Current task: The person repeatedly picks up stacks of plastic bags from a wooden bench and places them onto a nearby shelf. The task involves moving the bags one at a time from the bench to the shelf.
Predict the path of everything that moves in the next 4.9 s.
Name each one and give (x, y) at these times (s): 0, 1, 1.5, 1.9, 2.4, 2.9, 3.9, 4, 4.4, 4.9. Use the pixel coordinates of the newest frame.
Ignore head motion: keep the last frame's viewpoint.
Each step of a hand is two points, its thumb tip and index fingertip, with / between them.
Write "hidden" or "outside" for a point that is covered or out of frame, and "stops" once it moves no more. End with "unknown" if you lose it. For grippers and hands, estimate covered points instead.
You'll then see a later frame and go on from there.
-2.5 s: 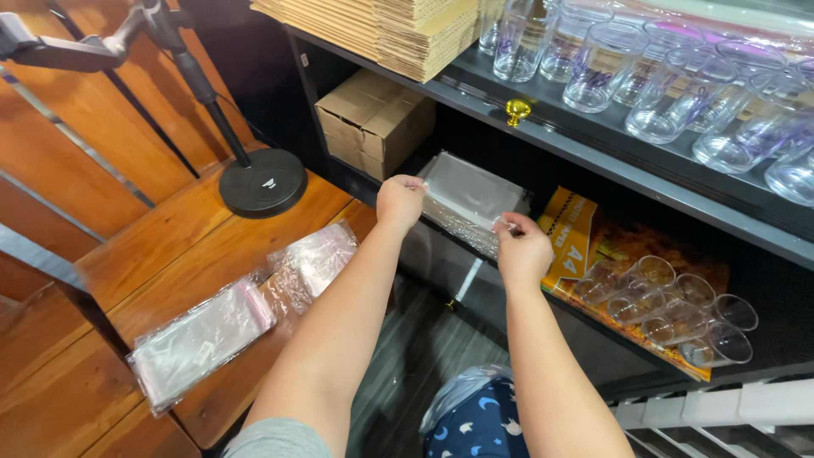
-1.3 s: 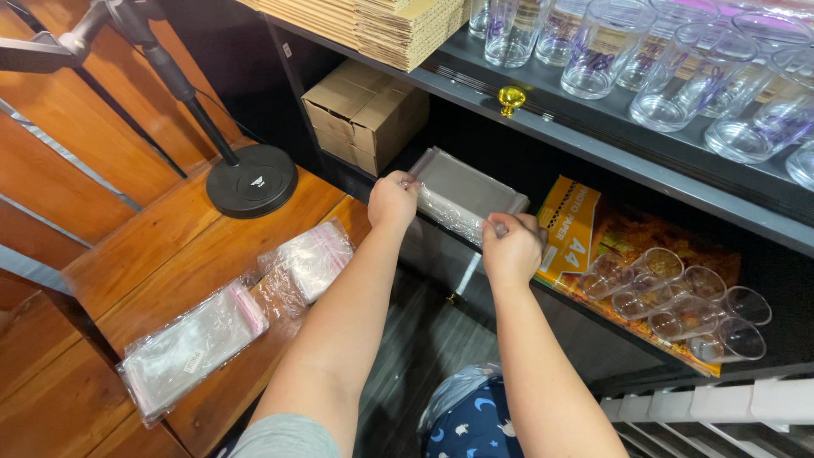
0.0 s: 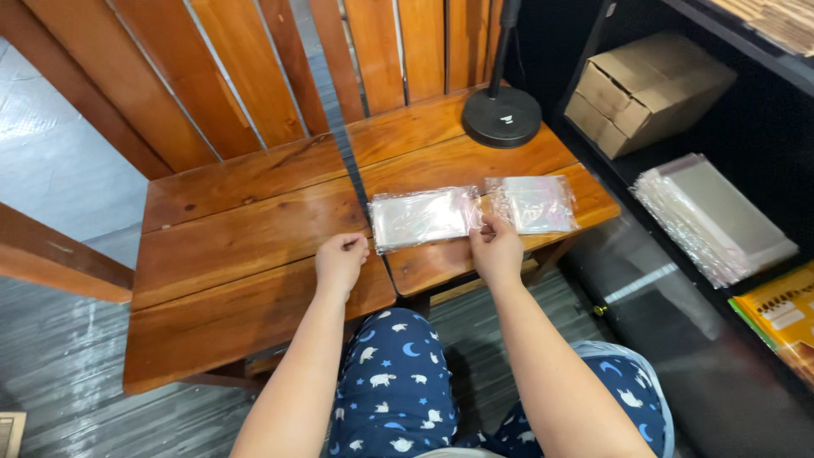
long pack of clear plastic bags: (425, 216) (420, 216) (418, 218) (419, 219) (421, 219) (419, 219) (641, 182) (670, 186) (734, 201) (730, 206)
left hand: (365, 242)/(361, 236) (375, 235)/(369, 232) (382, 238)/(374, 234) (382, 243)/(375, 236) (383, 242)/(374, 236) (382, 245)/(374, 235) (573, 178)/(566, 168) (602, 178)/(595, 167) (672, 174)/(668, 164) (683, 175)/(676, 163)
right hand: (473, 232)/(484, 219) (465, 230)/(473, 222) (460, 230)/(469, 220) (461, 226)/(475, 218) (462, 230)/(475, 222) (463, 233)/(471, 223) (691, 224)/(707, 220) (720, 229)/(738, 226) (771, 243)/(789, 241) (748, 253)/(753, 245)

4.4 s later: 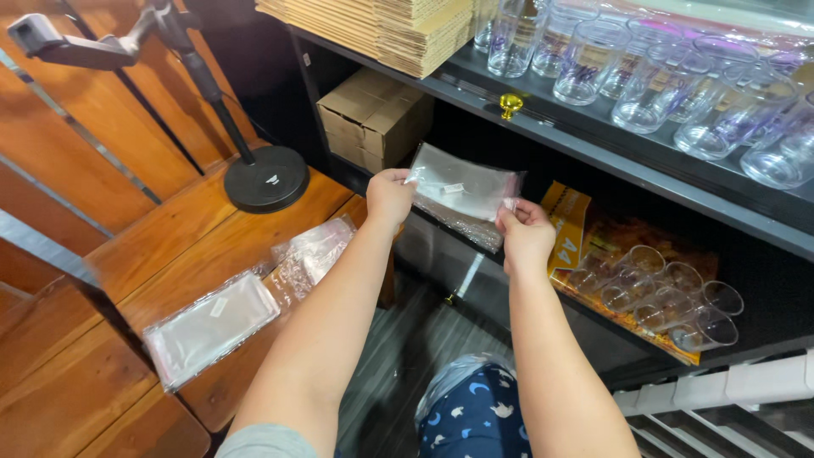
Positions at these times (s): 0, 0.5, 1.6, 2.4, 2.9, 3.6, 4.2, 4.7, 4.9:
left hand: (413, 184)/(409, 175) (425, 179)/(418, 170) (424, 183)/(422, 177) (214, 303)/(211, 293) (155, 384)/(151, 377) (162, 369)/(156, 363) (167, 369)/(160, 367) stops
right hand: (503, 207)/(513, 200) (496, 219)/(496, 212) (494, 223)/(501, 216) (353, 250)/(356, 243) (270, 319)/(277, 295) (266, 322)/(277, 290) stops

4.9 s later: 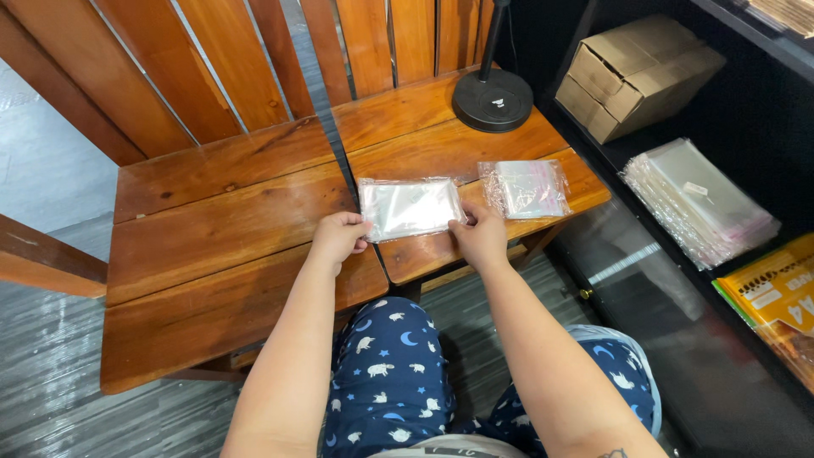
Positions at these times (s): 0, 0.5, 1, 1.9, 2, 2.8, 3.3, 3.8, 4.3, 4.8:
long pack of clear plastic bags: (411, 209) (409, 209) (410, 210) (410, 209) (410, 207) (573, 164) (717, 178) (734, 181) (723, 189) (721, 190)
left hand: (371, 224)/(365, 222) (373, 225)/(366, 220) (374, 225)/(365, 220) (372, 228)/(368, 219) (369, 229)/(368, 218) (508, 180)/(511, 161) (645, 162)/(648, 144) (681, 148)/(685, 140) (666, 159)/(670, 151) (657, 162)/(666, 162)
right hand: (450, 223)/(467, 204) (450, 223)/(460, 208) (455, 217)/(465, 207) (454, 217)/(461, 207) (453, 216)/(459, 207) (619, 200)/(627, 193) (748, 227)/(759, 226) (748, 231)/(761, 230) (732, 237)/(751, 234) (726, 239)/(731, 234)

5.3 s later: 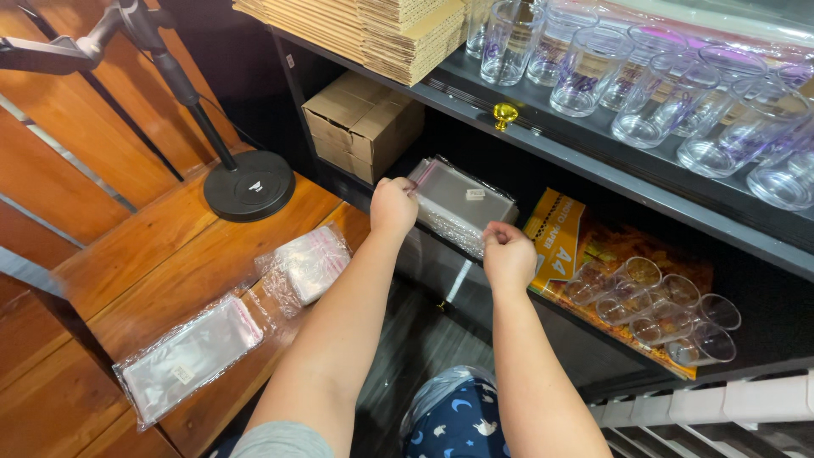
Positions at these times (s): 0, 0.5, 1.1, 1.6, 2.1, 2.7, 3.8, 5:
long pack of clear plastic bags: (189, 359) (189, 359) (189, 359) (189, 359) (188, 357) (188, 361) (186, 365) (306, 257)
left hand: (411, 194)/(416, 189) (367, 214)/(368, 203) (143, 374)/(137, 363) (132, 409)/(126, 402) (137, 396)/(133, 385) (141, 399)/(136, 399) (135, 423)/(125, 401) (253, 287)/(242, 271)
right hand: (484, 236)/(488, 231) (455, 227)/(459, 221) (288, 299)/(288, 291) (254, 346)/(267, 317) (263, 334)/(278, 302) (257, 342)/(264, 320) (260, 337)/(263, 322) (372, 258)/(373, 244)

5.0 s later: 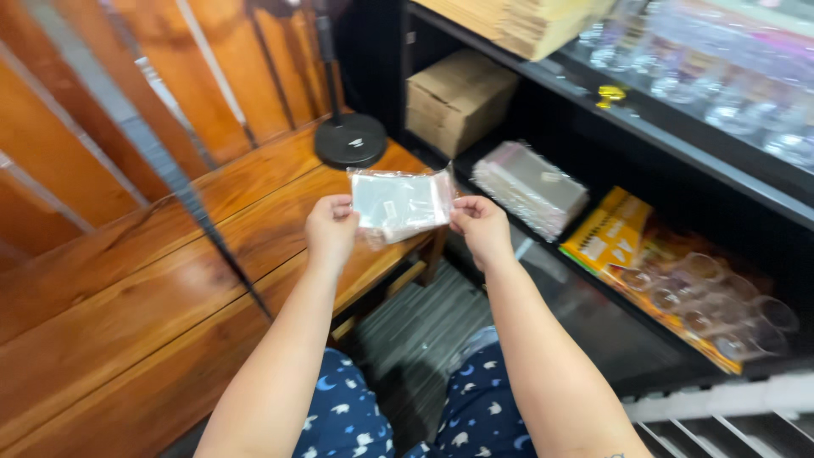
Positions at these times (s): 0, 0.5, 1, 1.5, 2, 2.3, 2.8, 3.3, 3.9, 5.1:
long pack of clear plastic bags: (401, 200) (515, 182) (545, 176) (545, 179) stops
small square pack of plastic bags: (401, 233) (401, 233) (401, 233) (401, 233) (401, 233) (401, 233) (401, 233) (401, 233) (392, 219) (397, 228)
left hand: (356, 215)/(348, 202) (465, 179)/(468, 170) (501, 162)/(508, 152) (506, 167)/(510, 156) (500, 176)/(500, 163) (504, 179)/(500, 165) (485, 183)/(479, 167) (373, 230)/(366, 218) (370, 254)/(364, 238) (375, 241)/(369, 236)
right hand: (452, 213)/(454, 202) (554, 211)/(556, 199) (573, 209)/(576, 199) (565, 213)/(566, 203) (560, 216)/(562, 207) (557, 214)/(561, 209) (564, 202)/(574, 197) (450, 208)/(457, 197) (410, 227)/(425, 208) (422, 234)/(433, 225)

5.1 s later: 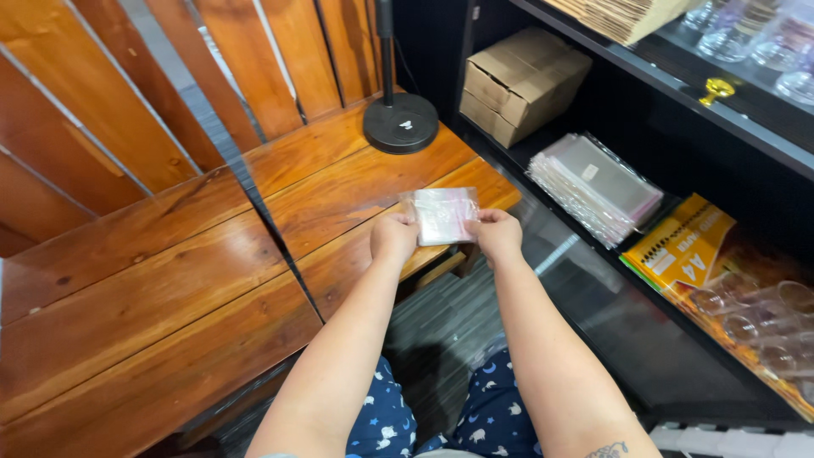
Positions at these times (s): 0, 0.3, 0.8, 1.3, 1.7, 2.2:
small square pack of plastic bags: (441, 215) (452, 208) (566, 168) (611, 165) (607, 169) (604, 172)
left hand: (418, 226)/(412, 220) (425, 220)/(423, 215) (530, 168)/(527, 159) (566, 156)/(570, 150) (582, 181)/(582, 155) (572, 178)/(575, 166)
right hand: (467, 224)/(480, 215) (481, 219)/(493, 208) (590, 195)/(606, 186) (622, 199)/(642, 191) (601, 208)/(621, 195) (604, 211)/(611, 203)

